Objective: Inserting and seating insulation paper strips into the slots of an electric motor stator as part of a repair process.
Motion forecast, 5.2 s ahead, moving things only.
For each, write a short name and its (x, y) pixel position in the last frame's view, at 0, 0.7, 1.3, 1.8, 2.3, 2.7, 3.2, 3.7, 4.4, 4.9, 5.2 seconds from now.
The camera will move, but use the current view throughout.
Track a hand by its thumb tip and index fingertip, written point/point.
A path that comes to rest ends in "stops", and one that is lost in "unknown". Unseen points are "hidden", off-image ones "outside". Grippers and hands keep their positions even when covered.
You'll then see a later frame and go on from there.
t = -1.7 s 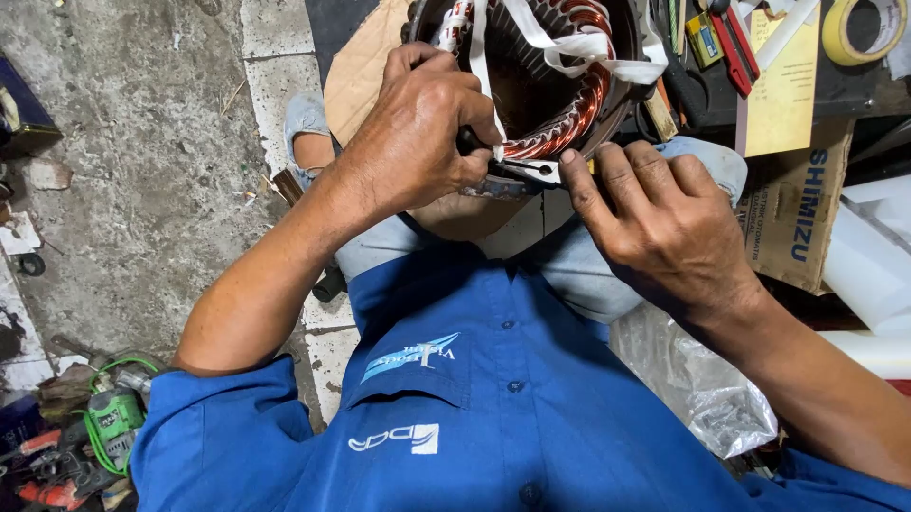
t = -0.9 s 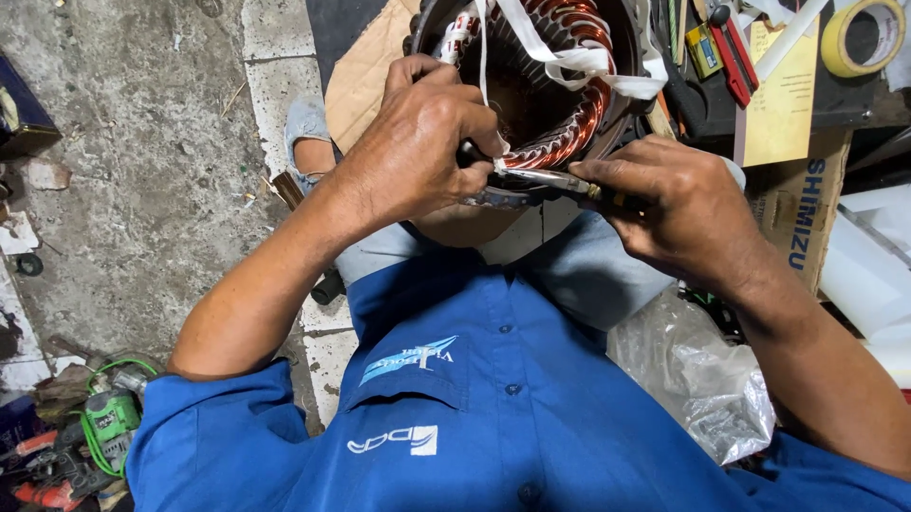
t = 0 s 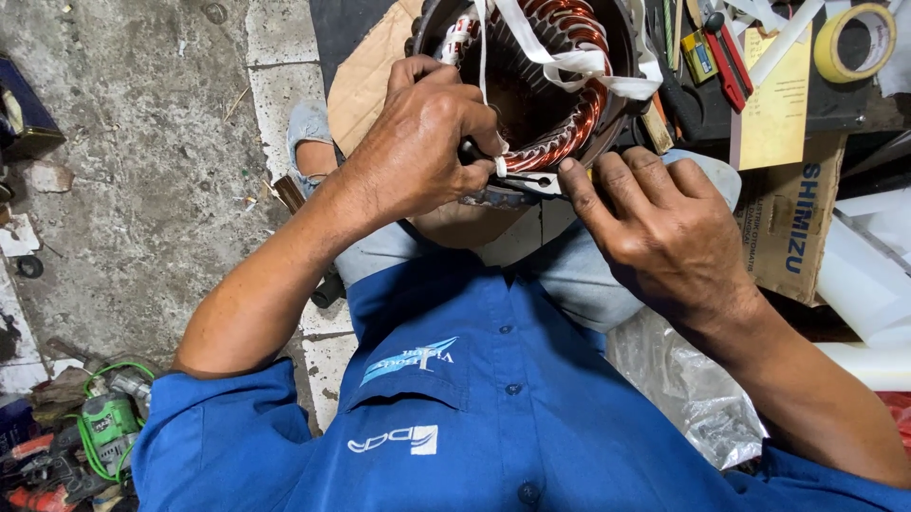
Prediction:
electric motor stator with copper windings: (530, 82) (529, 83) (521, 82) (525, 84) (512, 95) (493, 95) (491, 85) (476, 80) (473, 77) (472, 86) (465, 92)
long-nose pliers with yellow-black handles: (578, 183) (587, 192) (692, 84) (656, 121) stops
long white binding tape: (567, 65) (564, 65) (553, 69) (557, 70) (545, 80) (521, 82) (515, 74) (500, 67) (502, 66) (499, 70) (495, 78)
left hand: (482, 168)/(485, 157) (481, 171)/(484, 162) (468, 177)/(480, 163) (475, 180)/(480, 166) (409, 103)/(450, 93) (408, 104)/(416, 99) (478, 186)/(467, 172) (472, 171)/(459, 180) (470, 172)/(455, 178) (452, 207)/(457, 180) (450, 213)/(452, 184)
right hand: (594, 184)/(568, 151) (604, 191)/(575, 177) (685, 107)/(703, 77) (692, 105)/(687, 108) (502, 184)/(510, 189) (502, 184)/(504, 191) (494, 166)/(492, 177) (491, 175)/(472, 158) (475, 166)/(477, 171) (474, 180)/(480, 182) (474, 183)/(481, 180)

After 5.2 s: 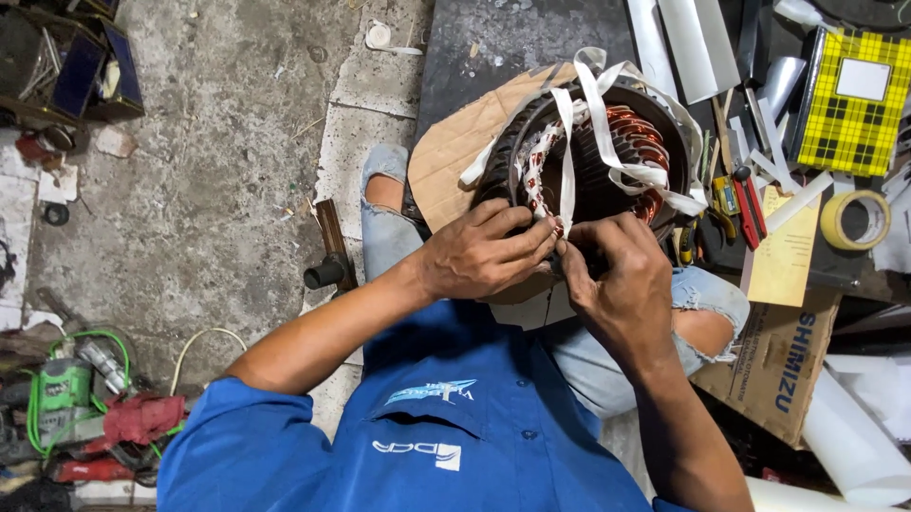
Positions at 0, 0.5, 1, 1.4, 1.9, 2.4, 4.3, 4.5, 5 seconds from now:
electric motor stator with copper windings: (589, 171) (581, 174) (582, 171) (583, 175) (577, 177) (578, 174) (633, 201) (633, 201) (610, 194)
long white binding tape: (618, 168) (611, 171) (610, 169) (609, 172) (601, 171) (641, 248) (716, 233) (715, 176) (658, 152)
left hand: (547, 259)/(554, 236) (550, 262)/(551, 236) (553, 245)/(552, 241) (557, 224)/(551, 236) (557, 242)/(550, 244) (576, 287)/(579, 261) (630, 191)/(642, 200) (673, 128)/(698, 154) (677, 70)/(660, 138)
right hand: (569, 241)/(575, 240) (570, 247)/(570, 250) (562, 239)/(565, 242) (561, 244)/(560, 245) (574, 251)/(574, 248) (688, 286)/(677, 285) unknown

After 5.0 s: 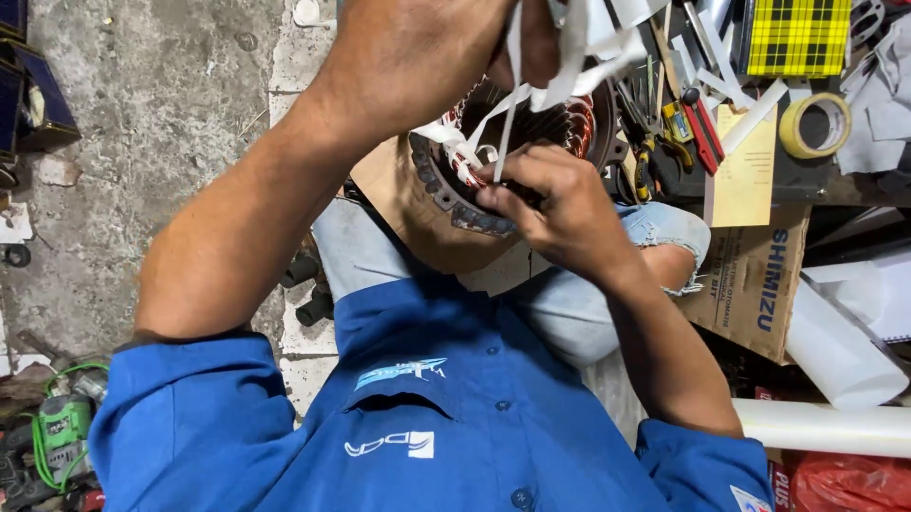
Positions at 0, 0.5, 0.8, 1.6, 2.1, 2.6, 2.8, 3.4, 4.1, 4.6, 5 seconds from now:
electric motor stator with copper windings: (518, 135) (517, 113) (514, 118) (524, 130) (523, 117) (521, 117) (524, 120) (518, 119) (518, 118) (516, 122) (508, 116)
long white binding tape: (558, 78) (563, 149) (557, 153) (585, 142) (628, 126) (581, 140) (581, 145) (568, 132) (559, 133) stops
left hand: outside/(545, 59) (479, 205)/(471, 189) (474, 190)/(473, 188) (471, 126)/(475, 90) (488, 183)/(487, 176) (487, 173)/(479, 183) (490, 176)/(479, 182) (477, 177)/(482, 181) (460, 149)/(478, 160) (408, 92)/(432, 91) (416, 113)/(440, 116)
right hand: (487, 195)/(495, 192) (496, 215)/(506, 217) (491, 219)/(501, 220) (706, 260)/(676, 276) (781, 46)/(750, 42) (513, 211)/(519, 207) (518, 210)/(518, 205) (531, 191)/(541, 188) (499, 192)/(516, 179) (502, 189)/(513, 179) (512, 190)/(514, 182)

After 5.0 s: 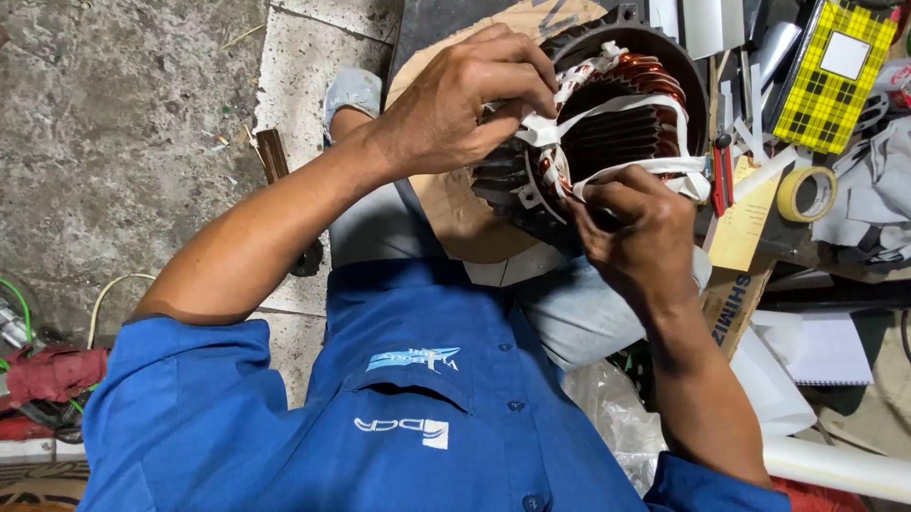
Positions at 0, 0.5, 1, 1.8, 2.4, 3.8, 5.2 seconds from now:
electric motor stator with copper windings: (592, 131) (630, 125) stops
long white binding tape: (648, 165) (786, 180) (829, 207) (644, 200) (672, 185) (678, 132) (714, 140)
thin bent copper wire needle: hidden hidden hidden hidden hidden (629, 235) (638, 202)
left hand: (517, 109)/(543, 119) (610, 125)/(646, 116) (832, 235)/outside outside outside (698, 172)/(690, 196) (673, 189)/(671, 189)
right hand: (576, 203)/(581, 196) (895, 251)/(865, 252) (829, 209)/(819, 223) (618, 125)/(616, 126) (694, 128)/(694, 130) (642, 232)/(611, 226) (639, 217)/(629, 202)

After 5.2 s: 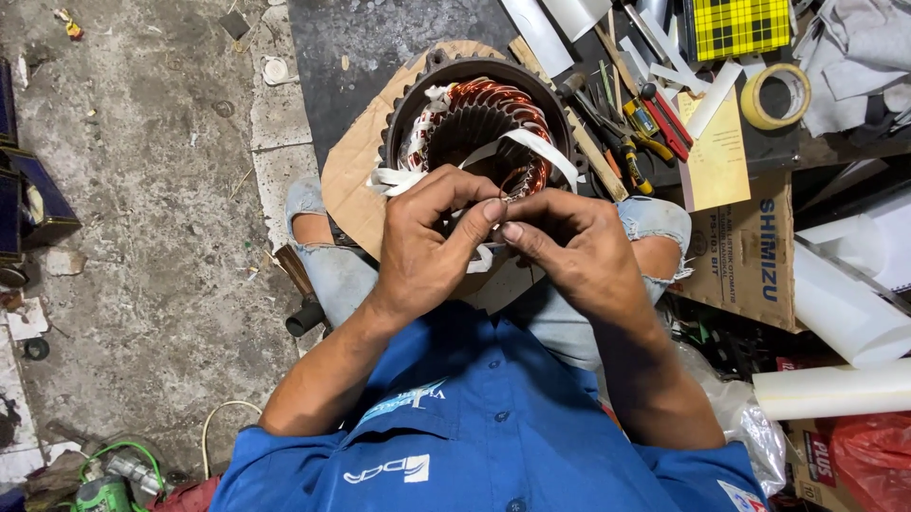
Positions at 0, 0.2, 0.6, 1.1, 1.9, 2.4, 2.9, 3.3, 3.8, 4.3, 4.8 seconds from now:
thin bent copper wire needle: (503, 216) (500, 225) (506, 219) (520, 225) (492, 218) (495, 219) (493, 219) (493, 215) stops
left hand: (501, 202)/(504, 202) (499, 205)/(505, 209) (506, 212)/(507, 197) (483, 201)/(491, 181) (483, 218)/(485, 216) (480, 212)/(481, 218) (479, 212)/(480, 214) (478, 213)/(485, 210) (476, 210)/(481, 213) (472, 201)/(480, 198) (481, 196)/(489, 184)
right hand: (507, 230)/(498, 219) (514, 228)/(503, 227) (503, 222)/(500, 220) (523, 204)/(522, 204) (499, 226)/(495, 222) (498, 219)/(492, 220) (497, 216)/(493, 218) (499, 208)/(491, 212) (498, 213)/(497, 219) (506, 198)/(502, 198) (510, 212)/(504, 214)

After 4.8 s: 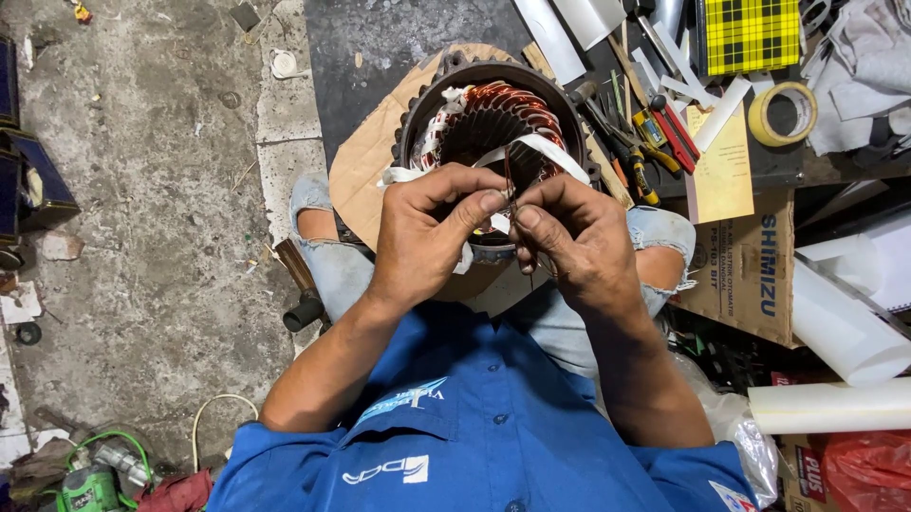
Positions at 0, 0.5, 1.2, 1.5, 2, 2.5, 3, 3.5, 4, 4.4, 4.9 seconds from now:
long white binding tape: (541, 144) (542, 143) (541, 144) (541, 144) (518, 205) (485, 183) (491, 222) (500, 206) (462, 228) (533, 249) (521, 304)
thin bent copper wire needle: (512, 210) (512, 213) (508, 216) (503, 210) (489, 219) (471, 179) (469, 208) hidden hidden hidden hidden
left hand: (500, 196)/(507, 184) (497, 206)/(509, 200) (493, 201)/(508, 207) (500, 196)/(505, 202) (491, 212)/(494, 229) (484, 185)/(493, 196) (468, 183)/(472, 190) (485, 189)/(500, 183) (428, 185)/(413, 189) (468, 395)/(453, 385) (463, 288)/(451, 217)
right hand: (525, 213)/(518, 215) (526, 221)/(517, 224) (521, 219)/(516, 220) (512, 215)/(507, 202) (544, 173)/(540, 178) (492, 242)/(479, 239) (518, 262)/(521, 254) (577, 255)/(564, 231) (499, 225)/(500, 220) (750, 351)/(754, 357) (605, 170)/(592, 146)

